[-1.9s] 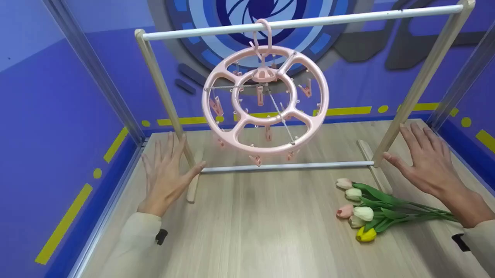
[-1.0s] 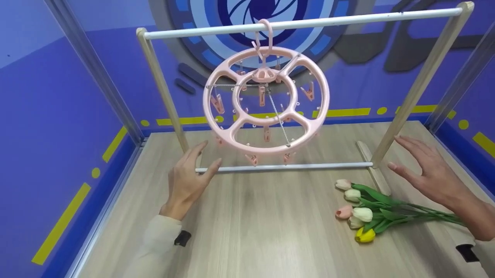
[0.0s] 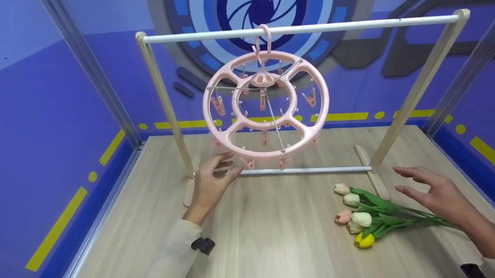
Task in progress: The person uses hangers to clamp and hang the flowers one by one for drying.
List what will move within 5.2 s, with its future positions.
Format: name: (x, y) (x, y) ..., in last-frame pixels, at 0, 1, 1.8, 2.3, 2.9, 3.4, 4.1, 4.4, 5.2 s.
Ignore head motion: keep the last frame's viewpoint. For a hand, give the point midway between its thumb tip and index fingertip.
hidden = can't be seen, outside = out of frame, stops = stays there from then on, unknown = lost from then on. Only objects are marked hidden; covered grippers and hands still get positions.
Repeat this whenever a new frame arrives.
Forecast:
white tulip: (384, 209) (384, 209) (389, 210) (393, 200) (382, 185) (357, 182) (326, 181) (319, 183) (301, 184)
left hand: (240, 164) (248, 164) (241, 160) (245, 162) (247, 163) (251, 167) (263, 171) (271, 172) (286, 172)
right hand: (396, 182) (401, 199) (409, 213) (411, 202) (395, 191) (371, 189) (342, 185) (333, 186) (313, 186)

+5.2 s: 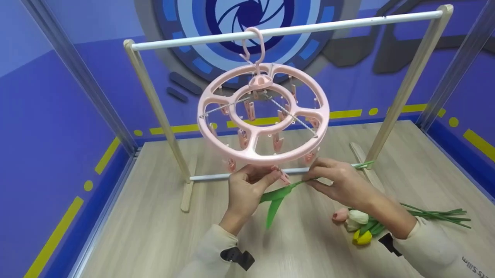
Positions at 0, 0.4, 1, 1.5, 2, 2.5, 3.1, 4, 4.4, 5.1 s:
pink round clip hanger: (263, 110) (265, 110) (265, 110) (263, 106) (265, 105) (265, 105) (262, 106) (255, 105) stops
white tulip: (295, 185) (287, 185) (284, 183) (284, 183) (293, 180) (300, 177) (303, 173) (298, 158) stops
left hand: (280, 173) (282, 173) (283, 175) (280, 176) (253, 178) (239, 169) (259, 172) (263, 174) stops
right hand: (308, 185) (301, 186) (297, 186) (299, 186) (307, 182) (315, 178) (319, 175) (327, 170) (335, 176) (371, 178)

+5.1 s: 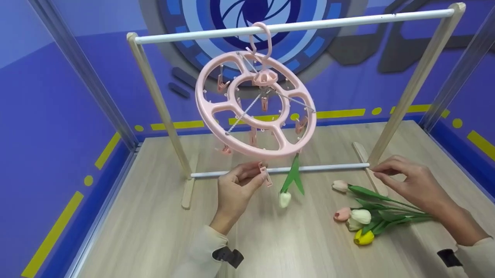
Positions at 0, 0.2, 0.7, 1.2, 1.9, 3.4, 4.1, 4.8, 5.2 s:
pale pink-white tulip: (382, 198) (382, 198) (382, 198) (382, 198) (382, 198) (377, 184) (363, 183) (343, 188) (331, 190)
right hand: (375, 178) (381, 178) (391, 181) (396, 188) (397, 201) (395, 190) (379, 188) (360, 193) (347, 194)

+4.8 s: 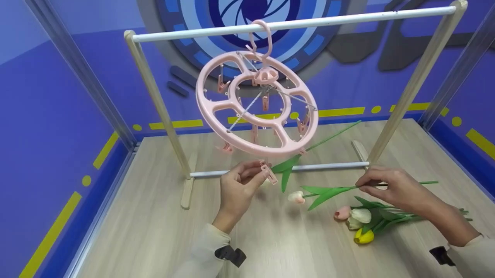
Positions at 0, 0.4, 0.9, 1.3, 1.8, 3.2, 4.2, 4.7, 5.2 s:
pale pink-white tulip: (346, 188) (334, 190) (320, 184) (315, 182) (306, 179) (290, 180) (289, 181) (293, 178) (298, 176)
left hand: (269, 171) (271, 171) (276, 171) (279, 171) (280, 171) (289, 170) (287, 169) (267, 170) (255, 166)
right hand: (360, 192) (347, 193) (335, 186) (329, 185) (320, 181) (303, 181) (301, 183) (305, 181) (310, 178)

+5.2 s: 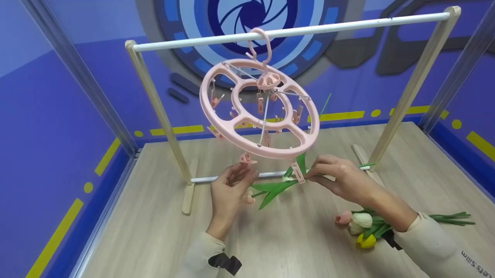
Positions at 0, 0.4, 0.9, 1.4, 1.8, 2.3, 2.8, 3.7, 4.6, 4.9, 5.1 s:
pale pink-white tulip: (298, 181) (298, 180) (299, 180) (299, 178) (299, 177) (298, 174) (296, 172) (295, 167) stops
left hand: (255, 172) (251, 163) (252, 167) (251, 165) (248, 163) (250, 170) (252, 171) stops
right hand: (310, 183) (310, 182) (310, 183) (311, 182) (311, 181) (313, 179) (314, 176) (332, 180) (372, 185) (381, 191) (386, 195)

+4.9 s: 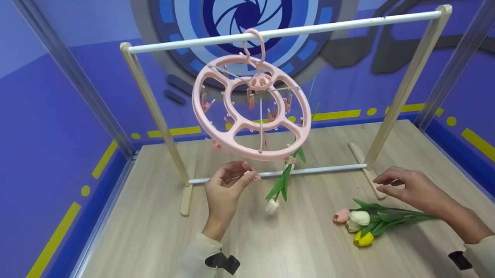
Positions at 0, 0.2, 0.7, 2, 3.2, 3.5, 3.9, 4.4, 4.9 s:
pink tulip: (379, 215) (379, 215) (379, 215) (382, 203) (355, 192) (345, 195) (326, 195) (303, 186) (288, 184)
left hand: (252, 172) (252, 172) (253, 172) (254, 172) (259, 173) (260, 173) (264, 173) (267, 173) (269, 173)
right hand: (378, 189) (383, 193) (394, 204) (402, 208) (376, 194) (365, 196) (344, 193) (320, 185) (306, 182)

